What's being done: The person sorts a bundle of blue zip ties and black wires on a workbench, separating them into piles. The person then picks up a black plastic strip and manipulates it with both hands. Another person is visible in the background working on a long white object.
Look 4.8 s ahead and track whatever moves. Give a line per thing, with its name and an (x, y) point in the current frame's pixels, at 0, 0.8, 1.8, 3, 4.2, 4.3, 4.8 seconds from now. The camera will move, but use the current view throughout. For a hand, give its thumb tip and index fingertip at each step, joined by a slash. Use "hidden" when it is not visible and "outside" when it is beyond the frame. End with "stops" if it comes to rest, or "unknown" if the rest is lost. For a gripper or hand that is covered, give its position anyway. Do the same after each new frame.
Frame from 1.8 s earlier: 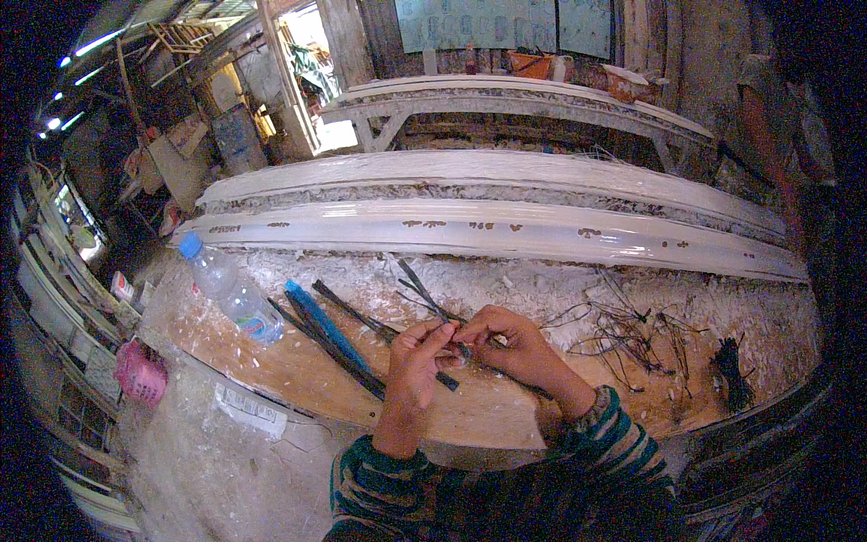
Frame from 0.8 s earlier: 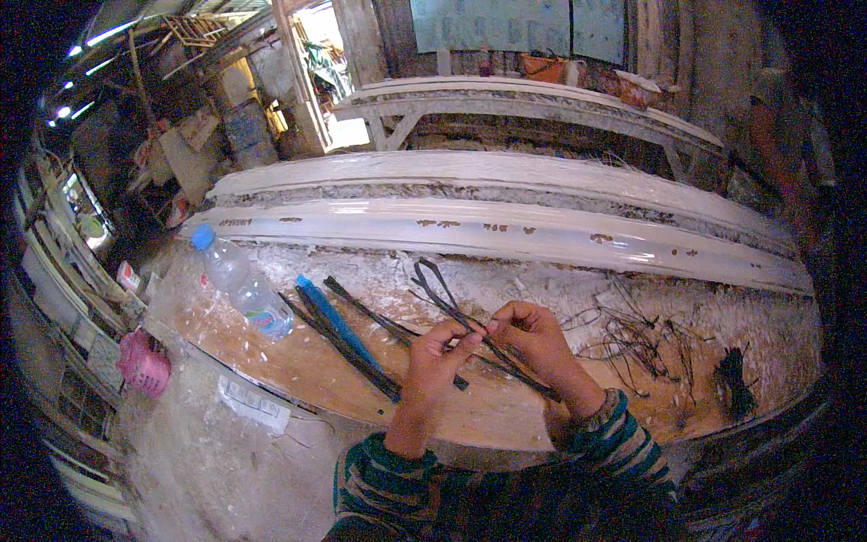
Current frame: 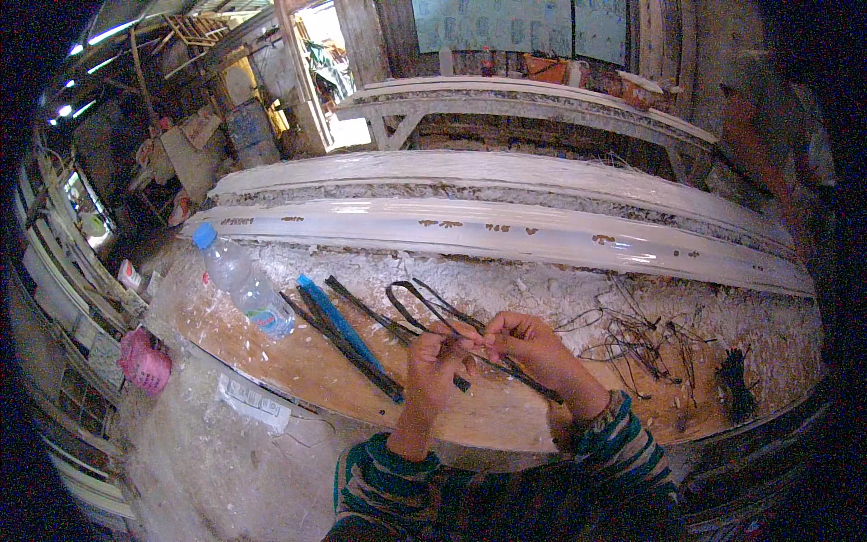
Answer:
black plastic strip: (431, 314) (433, 306) (479, 292) (509, 310) (510, 300) (507, 301) (484, 324)
left hand: (469, 342)/(472, 337) (468, 337)/(472, 332) (473, 334)/(463, 330) (473, 345)/(464, 327) (475, 334)/(463, 321) (476, 335)/(463, 321) (478, 337)/(455, 313)

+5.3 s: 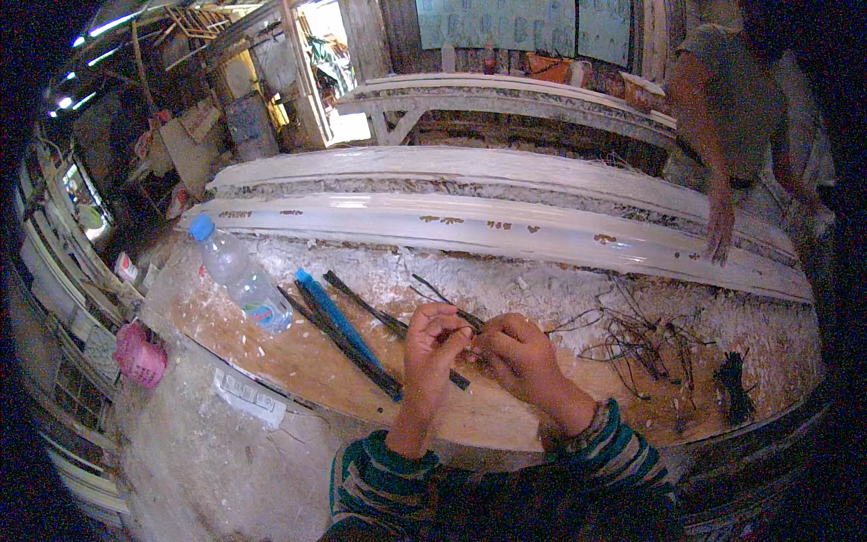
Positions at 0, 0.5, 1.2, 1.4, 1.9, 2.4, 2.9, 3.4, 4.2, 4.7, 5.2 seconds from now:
black plastic strip: (474, 340) (475, 339) (481, 330) (488, 341) (490, 347) (488, 354) (493, 351) (496, 348) (494, 331) (494, 332) (490, 344)
left hand: (468, 329)/(452, 308) (456, 331)/(451, 315) (465, 333)/(462, 313) (469, 334)/(463, 313) (472, 336)/(457, 306) (479, 336)/(463, 309) (479, 336)/(438, 301) stops
right hand: (487, 351)/(483, 346) (481, 359)/(475, 349) (484, 355)/(480, 348) (481, 347)/(484, 341) (483, 341)/(489, 339) (489, 329)/(491, 333) (488, 331)/(496, 330) (492, 330)/(502, 327) (489, 335)/(487, 320) (486, 333)/(488, 326) (490, 334)/(490, 330)

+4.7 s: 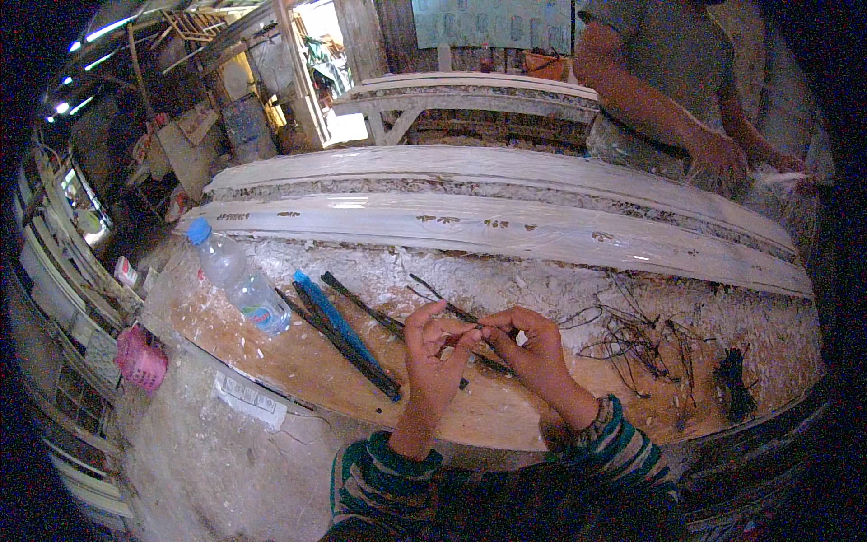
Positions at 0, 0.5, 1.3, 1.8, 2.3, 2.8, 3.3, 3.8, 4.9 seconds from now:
black plastic strip: (492, 332) (487, 344) (484, 360) (485, 360) (486, 367) (482, 355) (490, 365) (486, 366) (489, 341)
left hand: (476, 333)/(441, 302) (475, 332)/(435, 299) (474, 337)/(469, 331) (480, 343)/(479, 332) (476, 340)/(479, 336) (458, 328)/(458, 326) (455, 326)/(455, 325) (471, 337)/(472, 332) (472, 350)/(466, 319)
right hand: (484, 333)/(485, 326) (487, 334)/(487, 330) (490, 337)/(491, 342) (489, 343)/(494, 343) (483, 347)/(489, 340) (482, 345)/(486, 345) (481, 353)/(487, 354) (478, 348)/(483, 355) (490, 336)/(497, 340)

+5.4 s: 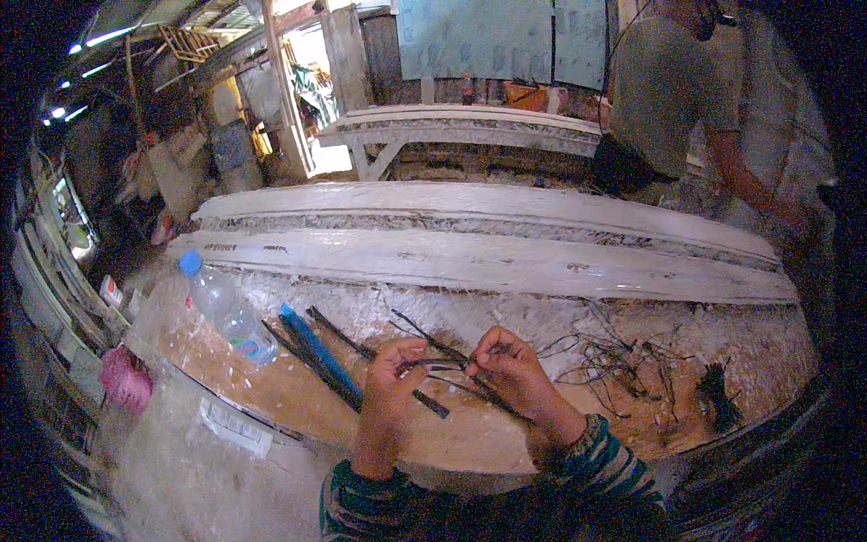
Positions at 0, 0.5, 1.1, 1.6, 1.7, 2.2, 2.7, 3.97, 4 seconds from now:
black plastic strip: (442, 364) (420, 364) (480, 384) (433, 363) (426, 369) (421, 392) (450, 374) (415, 387) (415, 388)
left hand: (431, 367)/(425, 343) (400, 356)/(388, 340) (498, 424)/(493, 385) (403, 369)/(391, 367) (392, 366)/(380, 363) (399, 361)/(395, 358) (440, 376)/(427, 376) (391, 355)/(386, 354) (392, 355)/(387, 355)
right hand: (480, 356)/(483, 356) (469, 379)/(455, 370) (482, 351)/(477, 329) (474, 357)/(472, 350) (465, 369)/(466, 364) (457, 428)/(451, 421) (467, 384)/(474, 374) (454, 416)/(443, 414) (455, 418)/(443, 416)

